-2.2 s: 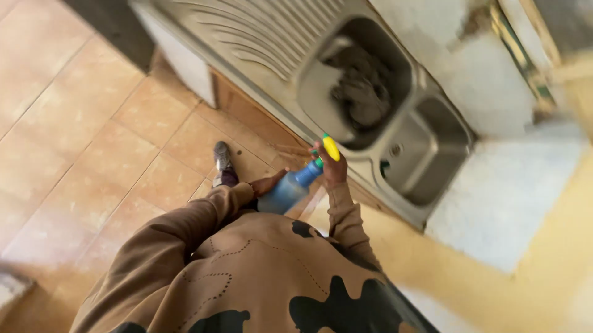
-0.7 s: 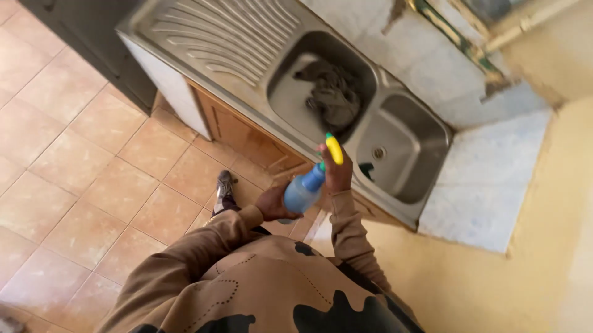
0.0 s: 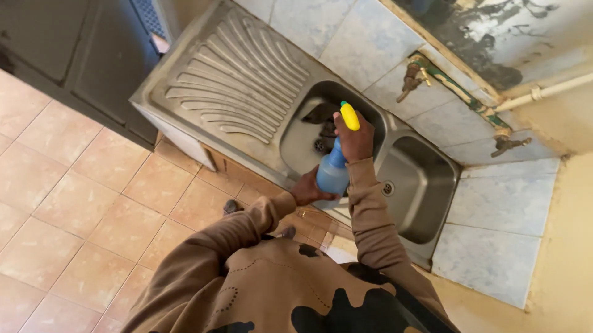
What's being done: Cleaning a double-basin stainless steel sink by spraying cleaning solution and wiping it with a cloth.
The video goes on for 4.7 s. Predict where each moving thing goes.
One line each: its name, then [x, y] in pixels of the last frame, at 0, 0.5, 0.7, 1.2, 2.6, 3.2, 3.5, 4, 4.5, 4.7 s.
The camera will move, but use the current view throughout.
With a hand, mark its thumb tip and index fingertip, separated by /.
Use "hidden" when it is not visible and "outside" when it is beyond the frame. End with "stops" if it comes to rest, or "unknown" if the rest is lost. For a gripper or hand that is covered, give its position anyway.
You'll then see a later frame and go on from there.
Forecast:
blue spray bottle with yellow nozzle: [336, 165] [404, 197] [427, 210] [421, 204] [243, 143] [308, 140] [312, 166] [274, 205] [327, 256] [364, 286]
left hand: [337, 197]/[329, 171] [400, 221]/[389, 197] [419, 232]/[407, 207] [413, 230]/[401, 202] [263, 169]/[248, 142] [309, 171]/[301, 138] [315, 192]/[313, 164] [286, 227]/[283, 205] [333, 280]/[328, 252] [366, 313]/[359, 280]
right hand: [336, 113]/[340, 120] [429, 149]/[425, 153] [459, 176]/[452, 179] [451, 169]/[443, 172] [200, 98]/[211, 98] [308, 85]/[312, 98] [309, 114]/[313, 115] [249, 166]/[259, 172] [323, 214]/[326, 217] [377, 248]/[376, 254]

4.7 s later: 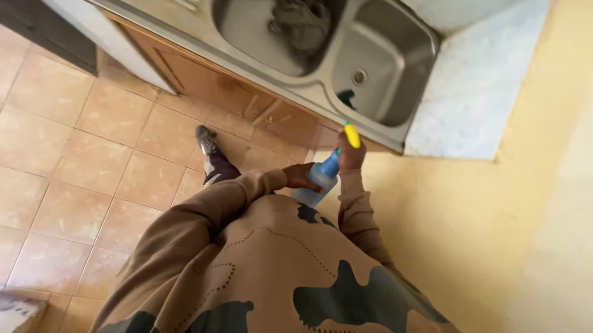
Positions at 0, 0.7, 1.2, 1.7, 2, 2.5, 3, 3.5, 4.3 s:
blue spray bottle with yellow nozzle: [324, 173] [362, 206] [252, 139] [171, 108] [141, 114] [131, 117] [115, 118] [107, 89] [114, 132]
dark grey-green cloth: [302, 20] [302, 20] [302, 20] [297, 11] [290, 3] outside outside outside outside
left hand: [325, 195]/[321, 170] [354, 227]/[357, 199] [259, 161]/[249, 131] [191, 123]/[169, 97] [170, 116]/[135, 109] [157, 115]/[122, 117] [140, 110]/[115, 118] [134, 84]/[106, 89] [140, 129]/[123, 130]
right hand: [336, 132]/[337, 140] [391, 178]/[392, 177] [315, 109]/[321, 93] [298, 18]/[310, 9] [267, 6]/outside outside outside outside outside

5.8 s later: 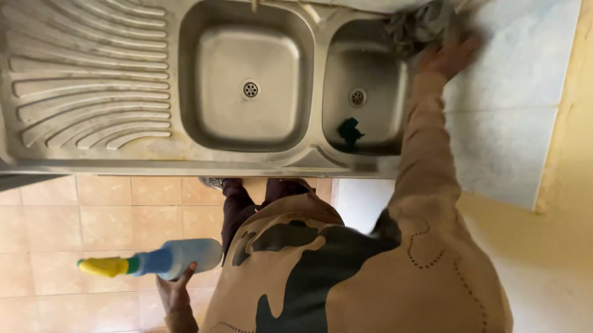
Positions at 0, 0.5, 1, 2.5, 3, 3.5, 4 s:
blue spray bottle with yellow nozzle: [167, 260] [165, 235] [169, 267] [168, 278] [175, 304] [154, 260] [212, 216]
dark grey-green cloth: [422, 28] [329, 60] [259, 73] [134, 138] [67, 48] [242, 102] [271, 92]
left hand: [192, 265]/[168, 254] [192, 249]/[166, 226] [201, 265]/[169, 257] [186, 275]/[164, 270] [188, 299]/[169, 297] [179, 261]/[152, 249] [230, 235]/[212, 210]
right hand: [445, 41]/[457, 26] [321, 82]/[321, 72] [247, 69]/[244, 60] [111, 149]/[80, 145] [19, 58]/outside [231, 104]/[222, 89] [202, 178]/[185, 162]

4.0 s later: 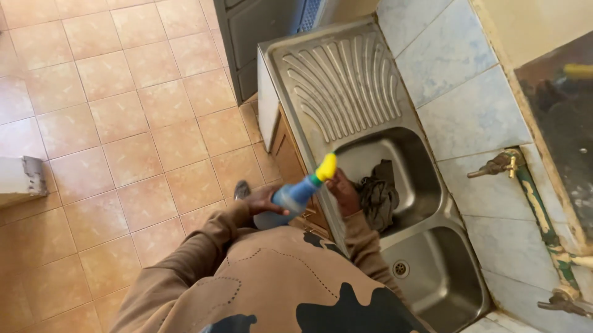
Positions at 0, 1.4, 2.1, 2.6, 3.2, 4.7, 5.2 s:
blue spray bottle with yellow nozzle: [295, 196] [291, 327] outside [288, 296] [251, 229] [224, 139] [240, 166]
left hand: [289, 217]/[293, 193] outside/[291, 317] outside [277, 316]/[286, 283] [241, 250]/[257, 225] [252, 116]/[249, 119] [213, 171]/[245, 165]
right hand: [326, 178]/[327, 161] [334, 320]/[327, 324] outside [312, 268]/[312, 278] [267, 224]/[284, 199] [203, 146]/[238, 142] [256, 160]/[268, 172]

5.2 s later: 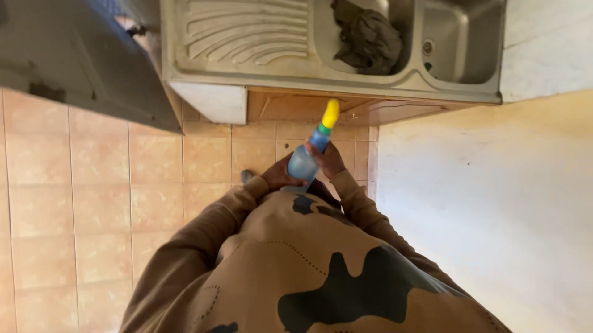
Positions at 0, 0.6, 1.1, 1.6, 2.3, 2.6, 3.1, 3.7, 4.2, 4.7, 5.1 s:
blue spray bottle with yellow nozzle: [308, 157] [303, 158] [268, 150] [250, 149] [319, 164] [351, 163] [412, 143] [468, 143] [483, 140] [498, 131] [495, 120]
left hand: [310, 184]/[306, 153] [305, 183]/[294, 152] [283, 172]/[262, 150] [269, 168]/[247, 147] [303, 192]/[307, 160] [338, 193]/[338, 163] [404, 174]/[398, 147] [449, 159]/[448, 138] [459, 157]/[461, 134] [476, 152]/[481, 126] [469, 147]/[472, 118]
right hand: [310, 140]/[316, 133] [314, 113]/[319, 117] [251, 107]/[257, 107] [217, 110]/[230, 106] [351, 119]/[354, 123] [381, 123]/[382, 126] [437, 107]/[439, 107] [513, 123]/[503, 128] [536, 118]/[524, 124] [541, 102]/[535, 110] [531, 90]/[531, 91]

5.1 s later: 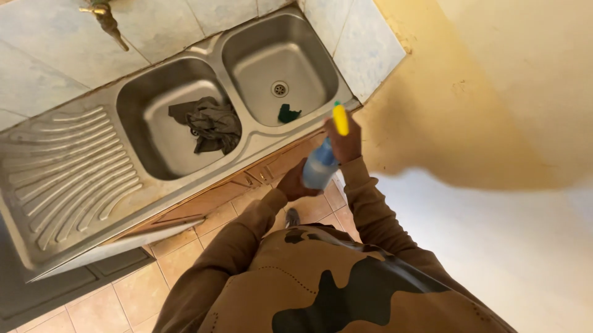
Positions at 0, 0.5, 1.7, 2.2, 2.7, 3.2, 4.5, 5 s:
blue spray bottle with yellow nozzle: [323, 161] [213, 220] [45, 322] [44, 290] outside [21, 230] [42, 217] [42, 217]
dark grey-green cloth: [209, 124] [209, 124] [82, 204] [27, 166] [136, 175] [158, 186] [281, 108] [322, 88]
left hand: [321, 195]/[314, 162] [240, 247]/[220, 224] [92, 302]/[67, 308] [81, 275]/[68, 284] [59, 231]/[43, 225] [78, 230]/[50, 222] [103, 235]/[48, 239] [93, 238]/[68, 246]
right hand: [324, 124]/[329, 122] [245, 177]/[241, 166] [61, 239]/[25, 235] [34, 189]/[24, 191] [153, 213]/[136, 204] [147, 196]/[135, 190] [277, 133]/[276, 140] [328, 85]/[329, 80]

